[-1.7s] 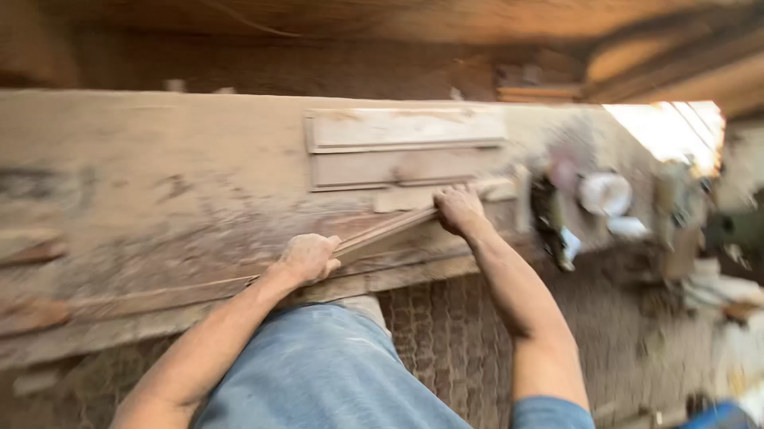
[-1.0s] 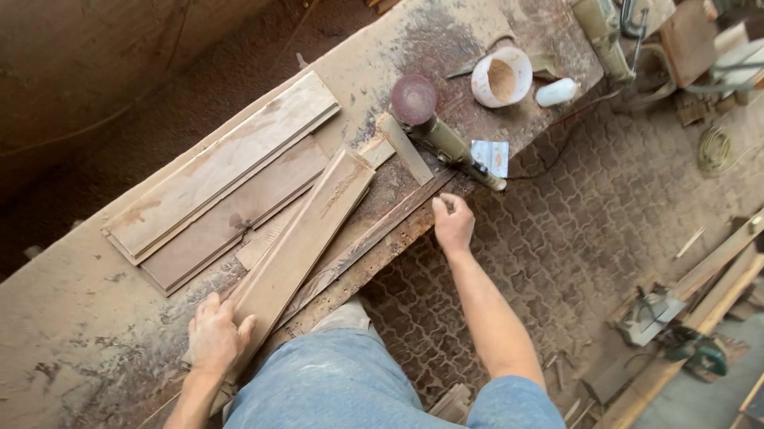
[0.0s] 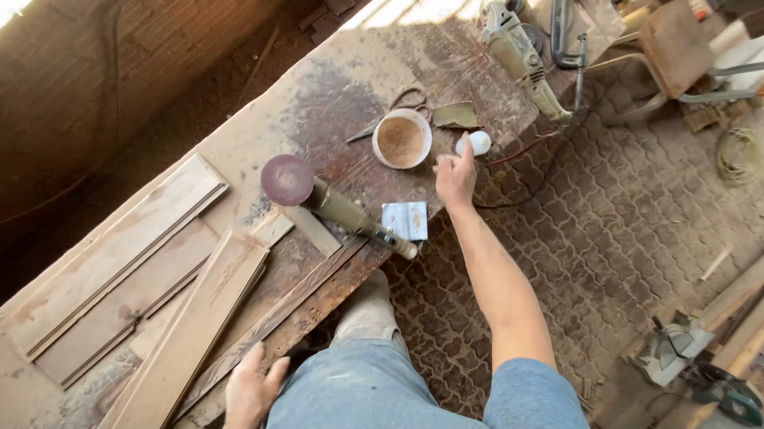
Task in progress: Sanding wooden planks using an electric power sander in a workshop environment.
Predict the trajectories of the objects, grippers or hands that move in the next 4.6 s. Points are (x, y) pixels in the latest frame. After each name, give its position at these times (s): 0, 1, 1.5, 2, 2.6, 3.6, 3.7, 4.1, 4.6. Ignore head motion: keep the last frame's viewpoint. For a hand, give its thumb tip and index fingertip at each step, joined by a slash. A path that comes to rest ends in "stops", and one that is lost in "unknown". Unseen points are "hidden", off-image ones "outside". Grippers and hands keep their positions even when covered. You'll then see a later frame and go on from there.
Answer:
brown plank with knot: (127, 305) (127, 305) (127, 305) (127, 305) (127, 305) (100, 367) (96, 354) (74, 354) (110, 380)
pale whitish grooved plank: (117, 255) (117, 255) (117, 255) (117, 255) (117, 255) (117, 255) (117, 255) (124, 290) (213, 264)
white plastic cup of sawdust: (402, 139) (402, 139) (402, 139) (365, 280) outside outside outside outside outside
curled olive sandpaper piece: (455, 114) (352, 291) (319, 375) (241, 362) stops
left hand: (279, 356)/(255, 343) (351, 305)/(361, 294) (353, 415)/(348, 384) outside outside (134, 368)/(125, 327) (118, 359)/(117, 327) (124, 357)/(97, 333) (172, 395)/(154, 375)
right hand: (443, 157)/(467, 133) (379, 302)/(375, 308) unknown

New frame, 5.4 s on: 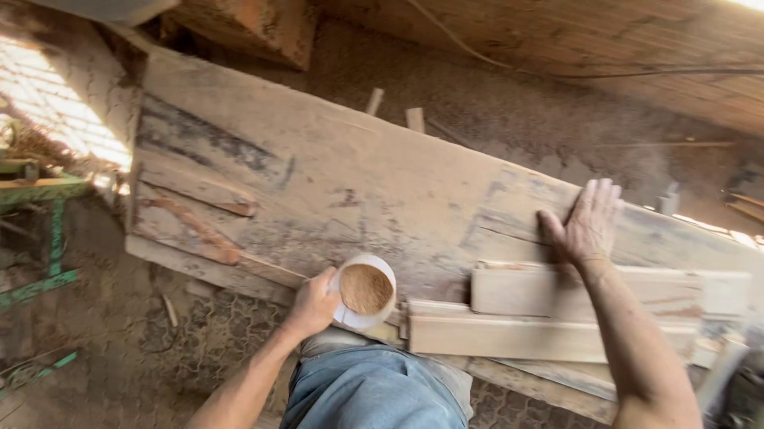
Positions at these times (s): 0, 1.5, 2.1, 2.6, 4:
white plastic cup of sawdust: (363, 291) (305, 46) (324, 82) (298, 65) (350, 227)
left hand: (333, 290)/(340, 279) (272, 62)/(273, 46) (301, 78)/(303, 83) (279, 53)/(282, 52) (337, 253)/(350, 224)
right hand: (535, 214)/(581, 178) (325, 213)/(386, 196) (290, 90)/(341, 50) (270, 100)/(315, 60) (486, 384)/(496, 382)

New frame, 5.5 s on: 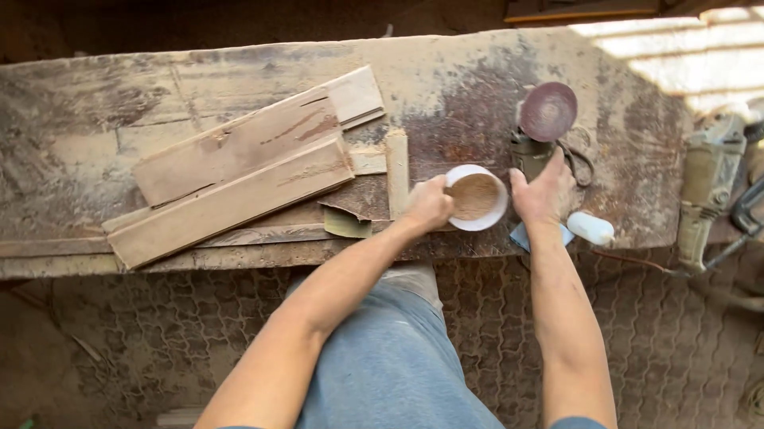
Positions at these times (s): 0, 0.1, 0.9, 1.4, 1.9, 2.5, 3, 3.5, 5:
light wooden plank with streaked end: (233, 203) (233, 203) (218, 228) (178, 186) (202, 263) (241, 225) (263, 220) (216, 238) (262, 229)
grooved plank with reddish stain: (137, 218) (137, 218) (137, 218) (222, 203) (203, 161) stops
white plastic cup of sawdust: (474, 198) (474, 195) (445, 236) stops
curled olive sandpaper piece: (345, 222) (345, 222) (375, 255) (437, 265) (435, 268) (416, 231) (436, 165) (430, 171) (430, 171)
olive electric disc sander: (540, 145) (533, 152) (485, 213) (485, 213) (485, 213) (485, 213) (485, 213) (485, 213) (212, 328)
left hand: (441, 196)/(444, 192) (440, 204)/(439, 199) (247, 244)/(228, 217) (205, 212)/(195, 190) (218, 287)/(221, 259) (262, 223)/(258, 220) (272, 215)/(265, 211) (258, 231)/(244, 224) (254, 375)/(247, 348)
right hand: (514, 173)/(563, 150) (516, 182)/(559, 160) (391, 257)/(401, 253) (441, 265)/(447, 267) (438, 272)/(442, 273) (431, 237)/(434, 241) (441, 177)/(450, 156) (496, 227)/(518, 213) (214, 348)/(222, 327)

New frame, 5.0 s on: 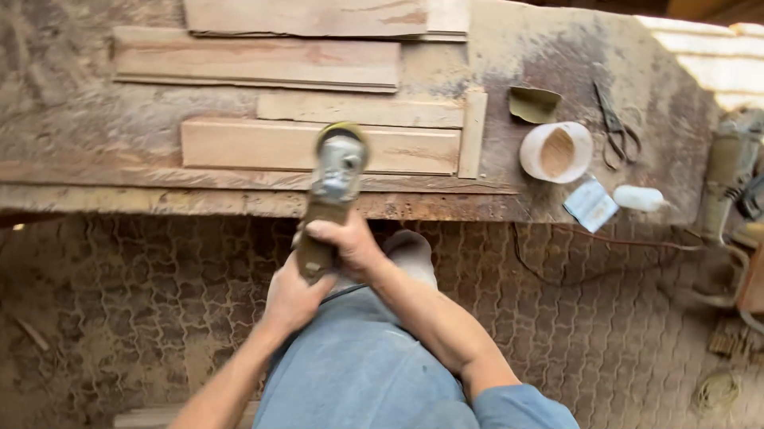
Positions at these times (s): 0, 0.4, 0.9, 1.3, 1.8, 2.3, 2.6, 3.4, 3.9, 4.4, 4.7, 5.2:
olive electric disc sander: (330, 200) (344, 200) (436, 154) (442, 147) (431, 144) (424, 145) (305, 162) (404, 165) (341, 171) (203, 196) (292, 168) (409, 152)
left hand: (335, 276)/(318, 253) (339, 271)/(335, 273) (407, 223)/(393, 239) (411, 218)/(395, 235) (409, 210)/(396, 230) (402, 217)/(386, 228) (311, 232)/(311, 251) (388, 223)/(373, 237) (348, 230)/(339, 250) (230, 248)/(250, 263) (294, 228)/(298, 245) (400, 207)/(380, 221)
right hand: (317, 229)/(313, 215) (330, 228)/(325, 208) (418, 179)/(402, 172) (422, 171)/(407, 163) (410, 171)/(405, 158) (400, 186)/(391, 184) (296, 197)/(297, 188) (385, 188)/(382, 181) (342, 195)/(340, 191) (206, 219)/(219, 201) (281, 195)/(286, 183) (403, 172)/(395, 170)

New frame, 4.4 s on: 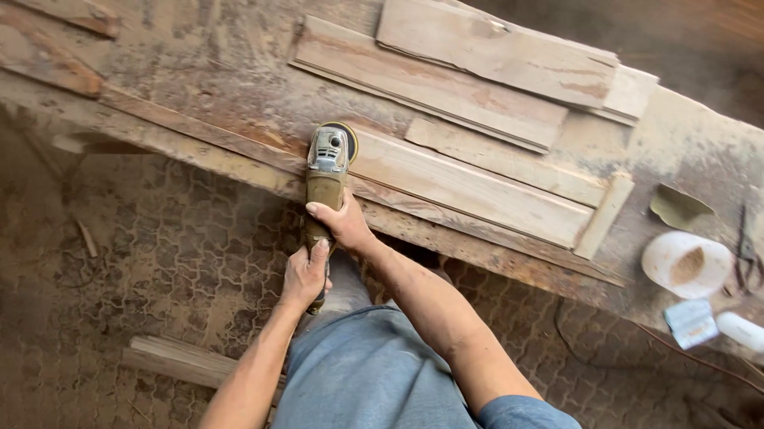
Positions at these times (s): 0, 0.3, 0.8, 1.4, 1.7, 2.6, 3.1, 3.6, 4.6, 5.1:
olive electric disc sander: (326, 187) (409, 188) (526, 209) (318, 180) (444, 202) (341, 181) (334, 169) (536, 220) (448, 202) (355, 192)
left hand: (323, 240)/(327, 256) (392, 240)/(379, 253) (496, 250)/(460, 252) (322, 236)/(326, 258) (426, 257)/(406, 266) (341, 238)/(347, 250) (332, 232)/(333, 252) (498, 258)/(465, 256) (422, 255)/(405, 264) (352, 245)/(355, 250)
right hand: (310, 205)/(318, 188) (394, 207)/(394, 193) (511, 217)/(496, 210) (309, 202)/(320, 187) (430, 221)/(425, 211) (331, 205)/(335, 190) (322, 194)/(327, 180) (513, 230)/(501, 225) (426, 223)/(418, 218) (341, 215)/(348, 196)

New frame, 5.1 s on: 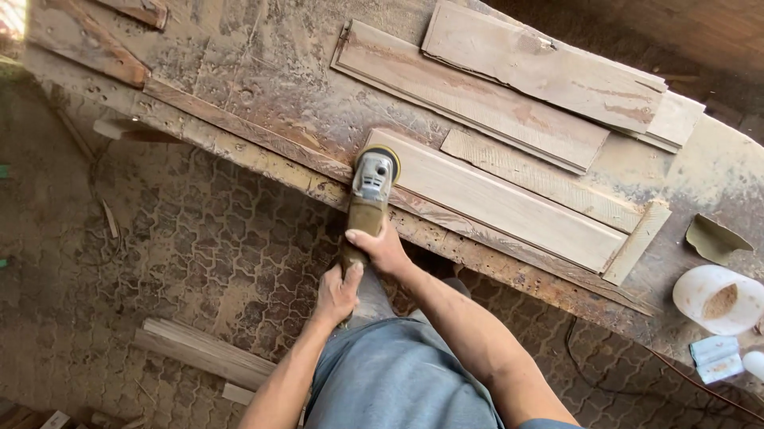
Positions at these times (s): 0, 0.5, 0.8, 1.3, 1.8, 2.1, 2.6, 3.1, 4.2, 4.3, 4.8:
light wooden plank with streaked end: (495, 201) (495, 201) (495, 201) (495, 201) (495, 201) (495, 201) (408, 194) (549, 96) (470, 164) stops
olive electric disc sander: (369, 209) (353, 196) (415, 210) (544, 260) (314, 235) (245, 293) (237, 316) (273, 312) (285, 282) (284, 286) (306, 283)
left hand: (360, 262)/(361, 265) (343, 261)/(345, 287) (399, 271)/(385, 286) (509, 306)/(474, 302) (329, 293)/(320, 281) (272, 321)/(254, 291) (265, 335)/(255, 311) (299, 335)/(277, 311) (312, 299)/(288, 286) (311, 299)/(287, 289) (331, 303)/(307, 291)
right hand: (353, 231)/(361, 211) (335, 230)/(343, 208) (401, 242)/(401, 222) (528, 274)/(512, 263) (308, 279)/(325, 246) (322, 272)/(325, 247) (372, 171)/(390, 165) outside (339, 349)/(343, 312) (343, 343)/(346, 312) (376, 334)/(374, 299)

